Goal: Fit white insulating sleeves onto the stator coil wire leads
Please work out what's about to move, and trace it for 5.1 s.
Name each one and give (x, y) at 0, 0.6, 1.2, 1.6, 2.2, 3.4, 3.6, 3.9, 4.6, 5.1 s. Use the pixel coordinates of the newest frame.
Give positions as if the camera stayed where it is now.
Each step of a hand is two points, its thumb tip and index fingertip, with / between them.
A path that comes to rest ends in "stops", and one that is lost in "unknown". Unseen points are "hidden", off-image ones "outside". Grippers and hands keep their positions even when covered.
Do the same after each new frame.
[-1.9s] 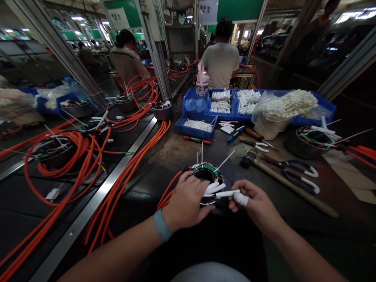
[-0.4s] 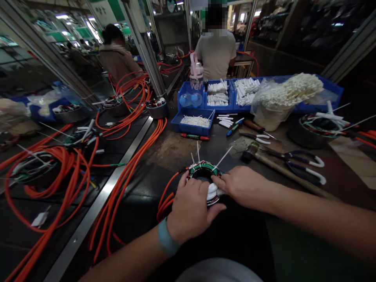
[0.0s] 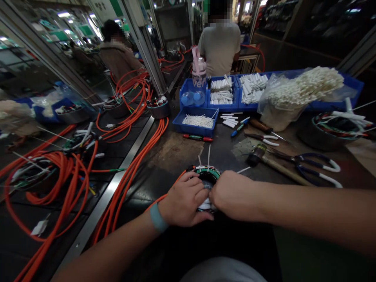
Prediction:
left hand: (215, 218)/(208, 198) (215, 217)/(215, 202) (214, 210)/(215, 200) (213, 208)/(215, 198) (210, 210)/(216, 193) (207, 207)/(212, 186) (208, 207)/(212, 184) (209, 211)/(216, 193) (211, 207)/(216, 191) (207, 205)/(216, 190)
right hand: (220, 202)/(226, 206) (238, 202)/(227, 200) (234, 203)/(225, 201) (228, 206)/(219, 204) (222, 201)/(218, 198) (219, 203)/(217, 200) (219, 204)/(216, 202) (223, 203)/(217, 201) (221, 212)/(213, 203) (315, 95)/(320, 85)

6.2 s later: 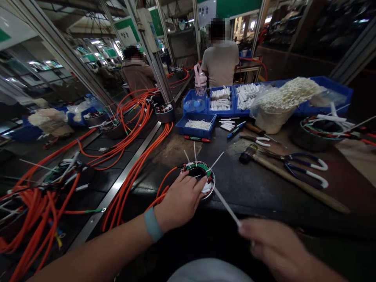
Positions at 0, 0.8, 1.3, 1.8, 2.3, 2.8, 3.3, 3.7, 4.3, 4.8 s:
white zip tie: (227, 206) (215, 226) (217, 225) (206, 193) (207, 190) (206, 187) (208, 178) (204, 188) stops
left hand: (203, 193)/(209, 180) (203, 193)/(209, 179) (203, 193)/(209, 179) (202, 193)/(208, 176) (201, 193)/(212, 187) (201, 193)/(212, 188) (202, 194)/(206, 183) stops
right hand: (260, 238)/(244, 234) (238, 270)/(219, 251) (252, 281)/(235, 272) (210, 201)/(208, 200) (207, 208)/(214, 198) (206, 194)/(210, 195) (206, 170)/(210, 175) (209, 190)/(202, 188) (212, 196)/(206, 190) (214, 196)/(204, 189)

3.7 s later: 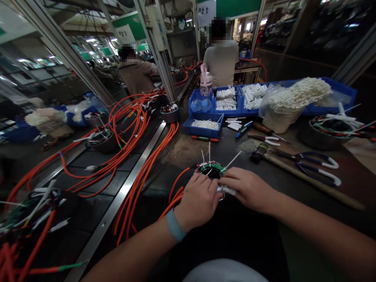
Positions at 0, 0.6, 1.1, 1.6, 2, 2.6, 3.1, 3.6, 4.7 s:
white zip tie: (221, 187) (223, 187) (222, 186) (223, 201) (226, 201) (227, 197) (227, 197) (227, 196) (225, 185)
left hand: (220, 194)/(219, 185) (220, 193)/(219, 185) (220, 195)/(222, 183) (218, 195)/(219, 174) (217, 193)/(208, 162) (218, 198)/(226, 187) (219, 197)/(226, 187) (218, 198)/(226, 186) (218, 193)/(222, 182)
right hand: (227, 189)/(218, 187) (230, 195)/(224, 190) (233, 195)/(222, 189) (236, 218)/(227, 213) (231, 216)/(227, 209) (230, 207)/(232, 201) (228, 206)/(230, 202) (229, 206)/(234, 203) (222, 186)/(226, 191)

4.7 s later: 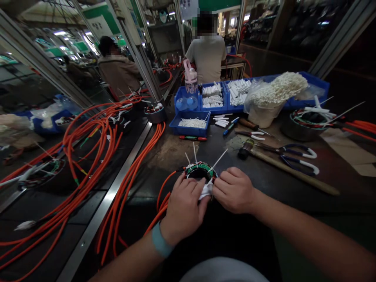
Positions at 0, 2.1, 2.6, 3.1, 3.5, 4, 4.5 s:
stator coil with orange cables: (199, 182) (206, 174) stops
white zip tie: (211, 188) (208, 161) stops
white zip tie: hidden hidden hidden hidden (228, 205) (211, 188) (212, 187)
left hand: (207, 195)/(210, 184) (218, 188)/(214, 175) (209, 188)/(211, 169) (205, 188)/(209, 168) (206, 187)/(208, 167) (207, 183)/(207, 163) (207, 185)/(216, 177)

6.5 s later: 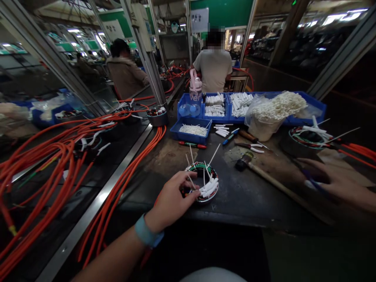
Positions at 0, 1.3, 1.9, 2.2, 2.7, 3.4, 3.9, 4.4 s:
white zip tie: (193, 183) (194, 177) (194, 177) (194, 177) (196, 192) hidden hidden hidden
blue-handled scissors: (308, 174) (234, 174) (225, 166) (213, 168) (230, 184) (225, 181) (264, 174) (286, 163)
bunch of white zip tie offcuts: hidden (193, 141) (182, 153) (184, 155) (201, 179) (179, 182) (173, 161) hidden
left hand: (200, 191)/(200, 175) (195, 140)/(197, 140) (186, 155)/(191, 151) (188, 156)/(188, 160) (209, 187)/(210, 187) (188, 175)/(190, 185) (176, 151)/(179, 159) (184, 137)/(185, 138)
right hand: (305, 176)/(295, 161) (237, 173)/(231, 168) (228, 164)/(221, 161) (218, 165)/(213, 164) (238, 182)/(230, 182) (230, 177)/(224, 176) (266, 173)/(256, 162) (248, 178)/(237, 163)

